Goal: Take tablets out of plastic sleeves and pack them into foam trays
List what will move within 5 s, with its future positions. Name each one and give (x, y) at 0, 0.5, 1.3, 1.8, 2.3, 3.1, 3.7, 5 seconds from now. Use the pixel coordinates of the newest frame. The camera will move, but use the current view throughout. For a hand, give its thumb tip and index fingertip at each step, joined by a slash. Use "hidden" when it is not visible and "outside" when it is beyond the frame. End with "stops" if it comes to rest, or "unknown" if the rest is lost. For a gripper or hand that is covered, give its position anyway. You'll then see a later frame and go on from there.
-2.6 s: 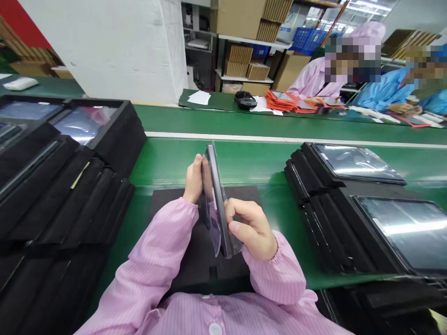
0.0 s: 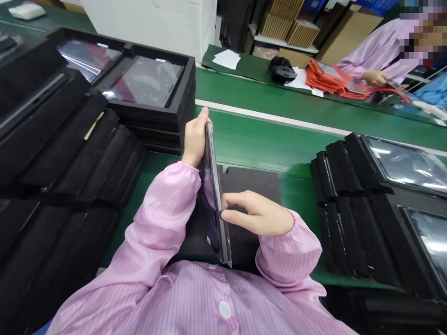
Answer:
grey tablet: (217, 195) (214, 195) (219, 202) (228, 208) (247, 230) (253, 242) (228, 244) (218, 192)
clear plastic sleeve: (219, 205) (222, 213) (226, 212) (231, 211) (249, 231) (256, 243) (230, 244) (183, 196)
left hand: (206, 103)/(209, 133) (205, 101)/(210, 132) (215, 103)/(219, 136) (229, 109)/(233, 140) (261, 157)/(255, 158) (280, 186)/(262, 174) (246, 172)/(233, 159) (199, 227)/(198, 203)
right hand: (219, 215)/(229, 221) (221, 214)/(229, 223) (224, 229)/(230, 225) (230, 201)/(244, 210) (251, 192)/(266, 205) (253, 201)/(268, 216) (238, 203)/(242, 191) (188, 248)/(186, 253)

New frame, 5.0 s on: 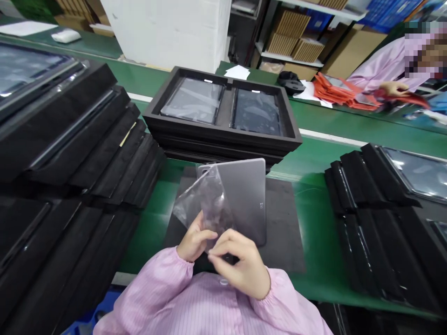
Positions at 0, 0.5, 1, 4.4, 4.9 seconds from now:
grey tablet: (236, 200) (227, 200) (219, 192) hidden hidden
clear plastic sleeve: (205, 203) (145, 262) (173, 210) hidden hidden
stack of black foam trays with tablets: (391, 223) (391, 223) (391, 223) outside outside
left hand: (218, 235)/(216, 210) (213, 233)/(210, 210) (203, 225)/(210, 219) (349, 179)/(345, 183) unknown
right hand: (211, 256)/(210, 261) outside/(184, 332) (197, 266)/(198, 267) outside outside

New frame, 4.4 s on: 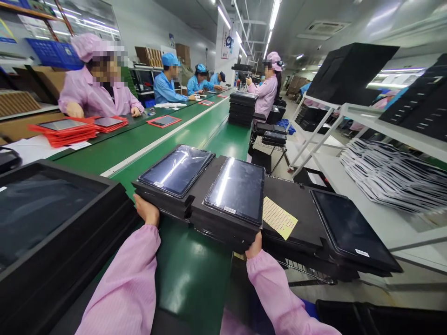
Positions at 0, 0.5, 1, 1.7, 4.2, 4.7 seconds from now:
stack of black foam trays with tablets: (201, 197) (202, 196) (220, 193) (223, 193) (202, 204) (202, 204)
right hand: (255, 218)/(240, 218) (247, 244)/(244, 232) (240, 242)/(251, 229) (241, 241)/(251, 231) (139, 330)/(155, 314) (140, 317)/(149, 293)

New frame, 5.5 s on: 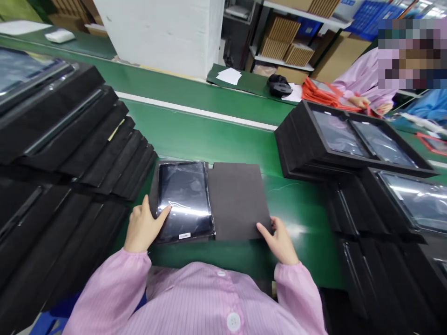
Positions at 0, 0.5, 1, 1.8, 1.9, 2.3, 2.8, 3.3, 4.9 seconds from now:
grey tablet: (184, 200) (204, 198) (200, 197) (229, 191) (230, 192) (228, 191) (253, 182) (251, 203) (437, 271)
flat black foam tray: (213, 201) (235, 181) (235, 194) (232, 204) (237, 205) (239, 210) (239, 210) (239, 210) outside
left hand: (170, 207)/(146, 196) (199, 214)/(169, 198) (185, 202)/(171, 189) (223, 202)/(210, 184) (223, 202)/(210, 184) (220, 195)/(211, 182) (244, 200)/(241, 184) (233, 212)/(229, 192) unknown
right hand: (260, 224)/(266, 221) (250, 202)/(256, 193) (240, 245)/(236, 240) (268, 222)/(273, 214) (272, 221)/(276, 212) (247, 208)/(250, 199) (281, 205)/(268, 202) (267, 204)/(268, 199) outside

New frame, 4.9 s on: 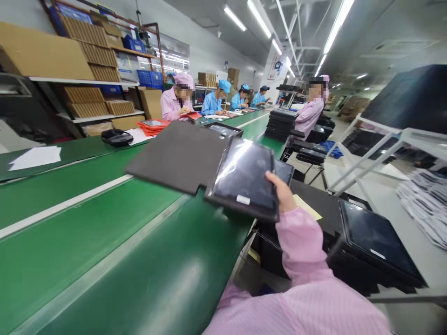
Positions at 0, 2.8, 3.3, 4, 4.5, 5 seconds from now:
flat black foam tray: (203, 167) hidden hidden (205, 157) hidden hidden
black foam tray with two tablets: hidden hidden hidden (148, 287) (128, 306) (128, 306)

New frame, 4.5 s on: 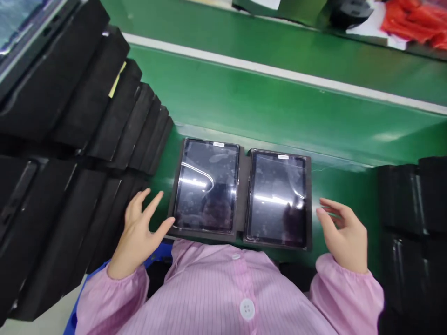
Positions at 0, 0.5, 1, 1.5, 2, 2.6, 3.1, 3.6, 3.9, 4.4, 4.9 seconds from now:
clear plastic film with white label: (207, 186) (207, 186) (189, 178) (200, 178) (211, 189) (255, 196) (252, 196) (209, 192) (209, 189) (186, 182) (189, 177)
left hand: (174, 217)/(168, 194) (180, 219)/(182, 220) (166, 219)/(166, 226) (178, 225)/(179, 229) (190, 220)/(169, 197) (192, 222)/(173, 194) (183, 219)/(173, 195) (176, 217)/(175, 197) (179, 215)/(181, 195) (176, 216)/(188, 197) (175, 210)/(185, 203)
right hand: (316, 209)/(316, 201) (247, 162)/(242, 156) (252, 147)/(247, 145) (241, 146)/(238, 151) (233, 155)/(229, 152) (243, 155)/(249, 160) (242, 156)/(250, 163) (233, 159)/(229, 155) (231, 160)/(226, 139) (214, 140)/(217, 123) (236, 142)/(232, 132)

